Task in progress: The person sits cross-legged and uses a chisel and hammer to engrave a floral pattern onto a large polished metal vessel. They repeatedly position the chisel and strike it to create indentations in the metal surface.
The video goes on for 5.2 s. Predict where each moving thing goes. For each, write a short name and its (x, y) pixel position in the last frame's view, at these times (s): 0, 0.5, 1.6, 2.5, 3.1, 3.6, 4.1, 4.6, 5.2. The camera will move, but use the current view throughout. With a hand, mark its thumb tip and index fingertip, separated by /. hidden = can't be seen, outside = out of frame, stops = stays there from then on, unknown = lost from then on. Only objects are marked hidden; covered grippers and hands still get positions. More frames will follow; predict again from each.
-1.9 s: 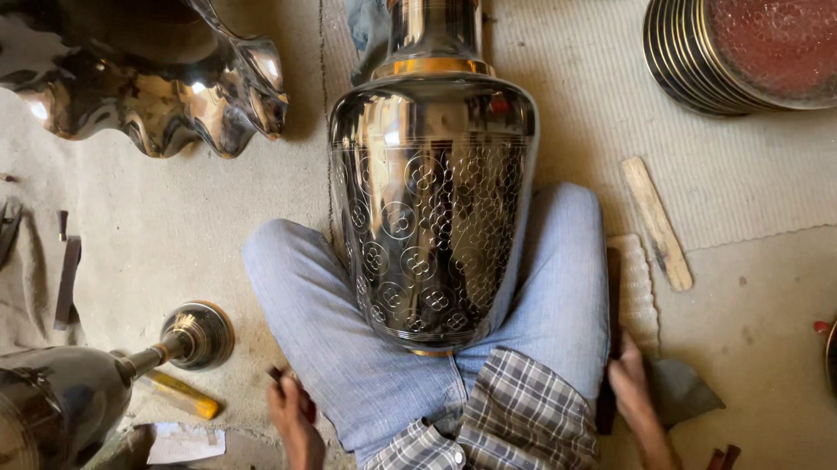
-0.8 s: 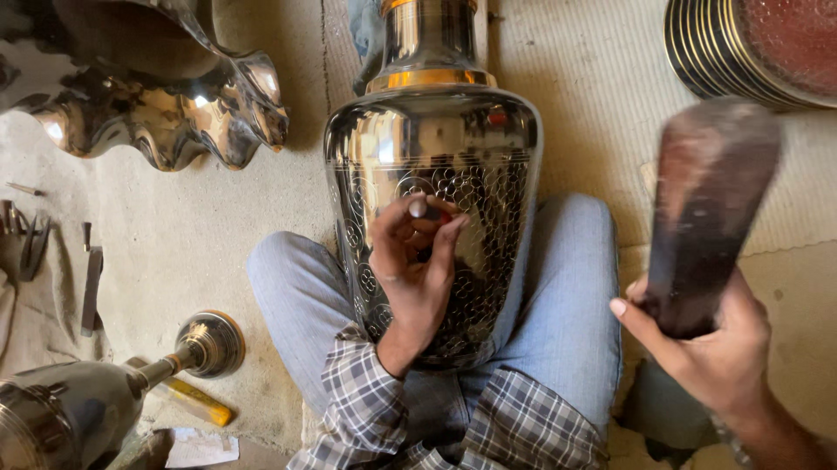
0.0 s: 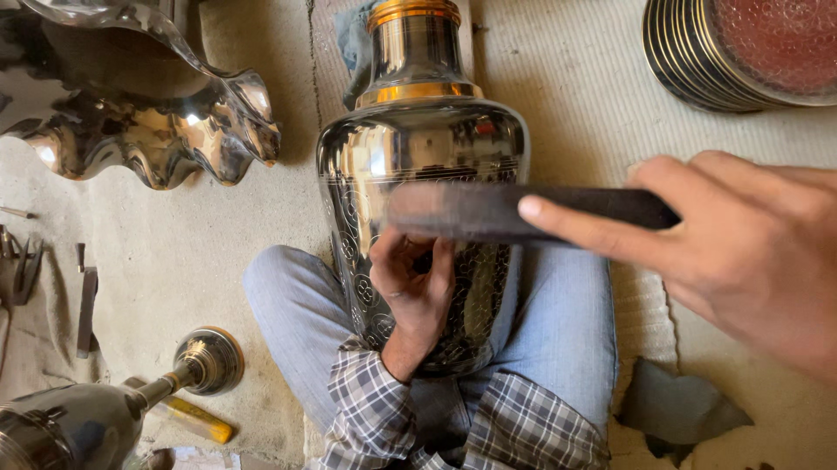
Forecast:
small metal chisel with red band: (438, 217) (454, 207) (450, 212) (475, 221) (487, 227) (458, 242) (451, 242) (497, 246) (523, 282)
dark wooden mallet stick: (530, 213) (556, 180) (605, 160) (586, 205) (608, 193) (552, 225) (550, 212) (584, 244) (591, 308)
left hand: (445, 235)/(406, 217) (465, 215)/(448, 184) (456, 224)/(443, 191) (477, 239)/(472, 199) (482, 244)/(492, 199) (468, 244)/(455, 210) (458, 252)/(445, 228) (475, 256)/(507, 226) (503, 289)/(550, 277)
right hand: (632, 239)/(536, 210) (662, 235)/(590, 163) (646, 233)/(654, 142) (646, 266)/(638, 190) (622, 280)/(627, 199) (638, 268)/(595, 202) (653, 265)/(581, 208) (634, 307)/(626, 230) (586, 358)/(621, 306)

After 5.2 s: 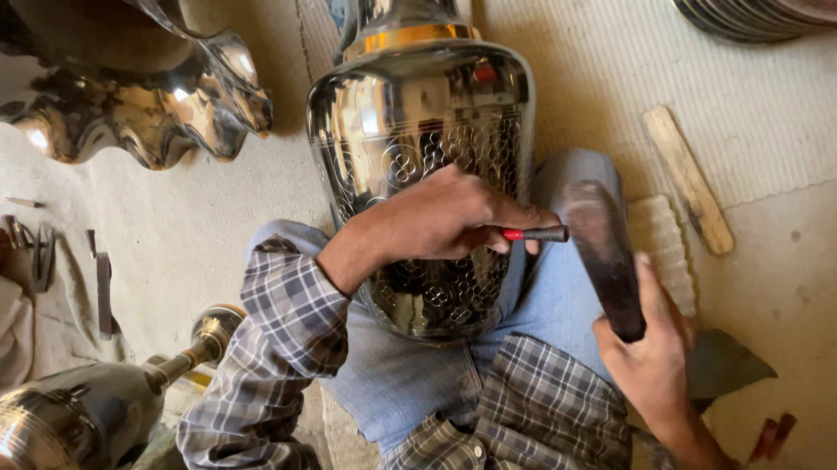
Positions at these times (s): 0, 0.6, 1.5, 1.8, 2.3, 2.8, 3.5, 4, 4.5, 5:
small metal chisel with red band: (531, 234) (485, 192) (441, 206) (454, 208) (475, 211) (496, 214) (525, 256) (465, 199) (455, 210) (464, 217)
dark wooden mallet stick: (605, 260) (641, 213) (537, 163) (524, 187) (545, 190) (587, 208) (595, 274) (623, 229) (563, 172) (512, 209)
left hand: (510, 243)/(560, 225) (485, 210)/(494, 163) (452, 214)/(435, 183) (444, 225)/(420, 206) (452, 223)/(440, 201) (488, 228)/(508, 188) (490, 262)/(545, 251) (471, 221)/(475, 174) (454, 220)/(451, 181) (437, 237)/(407, 213)
right hand: (601, 312)/(638, 256) (644, 275)/(680, 221) (652, 222)/(570, 143) (674, 214)/(564, 157) (678, 223)/(581, 173) (644, 265)/(663, 169) (603, 320)/(652, 268) (639, 284)/(678, 225) (630, 239)/(616, 153) (650, 230)/(533, 199)

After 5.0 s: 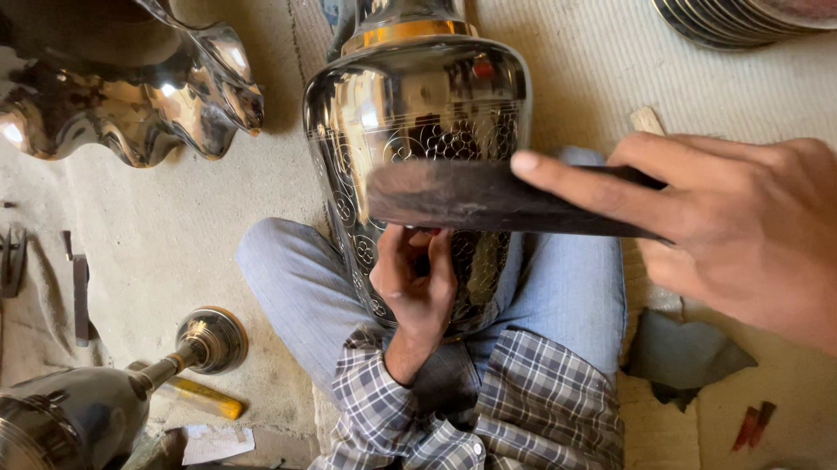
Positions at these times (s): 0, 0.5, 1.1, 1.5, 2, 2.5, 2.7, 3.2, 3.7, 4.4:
small metal chisel with red band: (468, 208) (477, 215) (516, 245) (517, 250) (476, 215) (433, 225) (436, 226) (444, 228) (452, 231) (496, 228)
dark wooden mallet stick: (517, 198) (564, 197) (590, 262) (587, 273) (612, 192) (521, 194) (496, 219) (459, 243) (539, 197) (604, 217)
left hand: (440, 229)/(412, 204) (473, 224)/(483, 188) (493, 248)/(537, 234) (482, 245)/(538, 238) (463, 231)/(476, 192) (444, 228)/(420, 196) (432, 239)/(414, 225) (435, 262)/(381, 252) (454, 233)/(446, 207) (485, 247)/(505, 212)
right hand: (650, 218)/(540, 187) (641, 242)/(627, 160) (596, 314)/(619, 268) (591, 326)/(627, 269) (613, 255)/(637, 206) (649, 238)/(558, 176) (626, 223)/(526, 179) (618, 240)/(477, 222) (653, 229)/(559, 173) (609, 293)/(631, 195)

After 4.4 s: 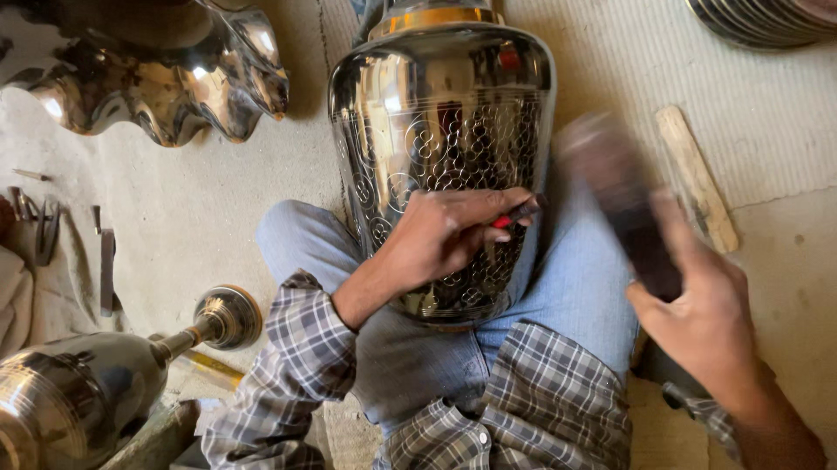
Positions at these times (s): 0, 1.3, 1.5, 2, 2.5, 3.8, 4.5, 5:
small metal chisel with red band: (514, 215) (535, 266) (547, 225) (542, 248) (540, 254) (476, 222) (539, 249) (548, 237)
dark wooden mallet stick: (625, 209) (665, 286) (684, 309) (636, 267) (663, 277) (581, 204) (626, 277) (681, 280)
left hand: (502, 235)/(523, 200) (510, 268)/(554, 264) (523, 235)/(566, 218) (518, 260)/(569, 238) (517, 268)/(572, 252) (485, 222)/(478, 203) (516, 261)/(560, 240) (519, 250)/(566, 228)
right hand: (626, 287)/(655, 187) (605, 314)/(665, 270) (616, 324)/(673, 297) (581, 339)/(623, 310) (600, 339)/(661, 294) (669, 259)/(633, 187) (610, 332)/(663, 276) (623, 323)/(703, 279)

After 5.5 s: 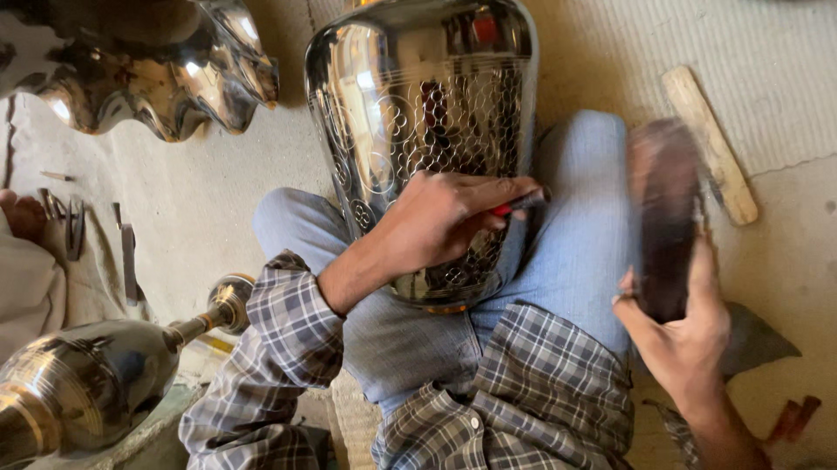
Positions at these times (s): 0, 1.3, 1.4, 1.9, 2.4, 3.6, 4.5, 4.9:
small metal chisel with red band: (515, 204) (527, 212) (534, 217) (540, 230) (532, 224) (528, 189) (469, 204) (433, 203)
dark wooden mallet stick: (664, 219) (607, 240) (647, 247) (668, 265) (601, 270) (695, 203) (570, 192) (577, 164)
left hand: (491, 213)/(529, 186) (502, 223)/(536, 199) (507, 229)/(540, 209) (512, 240)/(558, 219) (519, 228)/(556, 208) (508, 206)/(542, 164) (468, 204)/(469, 174) (459, 206)/(433, 187)
right hand: (621, 294)/(666, 224) (624, 302)/(673, 227) (617, 316)/(664, 247) (609, 326)/(692, 266) (603, 331)/(647, 267) (634, 273)/(712, 203) (667, 232)/(622, 165) (676, 227)/(623, 159)

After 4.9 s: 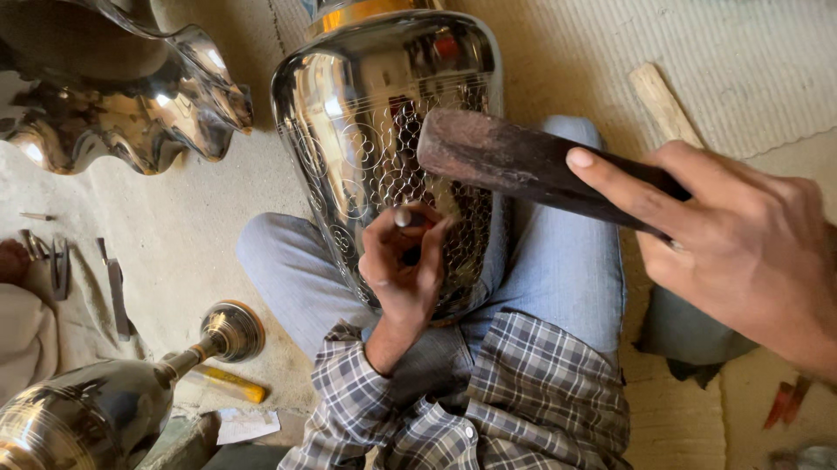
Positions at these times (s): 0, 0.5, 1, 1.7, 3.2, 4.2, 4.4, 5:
small metal chisel with red band: (409, 219) (445, 211) (482, 203) (514, 198) (442, 198) (374, 208) (440, 175) (494, 192)
dark wooden mallet stick: (547, 170) (531, 192) (585, 194) (595, 229) (545, 169) (534, 208) (661, 227) (718, 247)
left hand: (436, 219)/(408, 204) (445, 210)/(438, 211) (479, 218)/(485, 178) (482, 206)/(523, 182) (441, 207)/(432, 169) (411, 214)/(386, 197) (451, 192)/(443, 152) (478, 212)/(513, 171)
right hand: (648, 225)/(588, 164) (646, 228)/(571, 183) (628, 253)/(657, 166) (591, 281)/(630, 224) (621, 211)/(581, 135) (613, 236)/(588, 170) (570, 268)/(598, 247) (617, 329)/(683, 276)

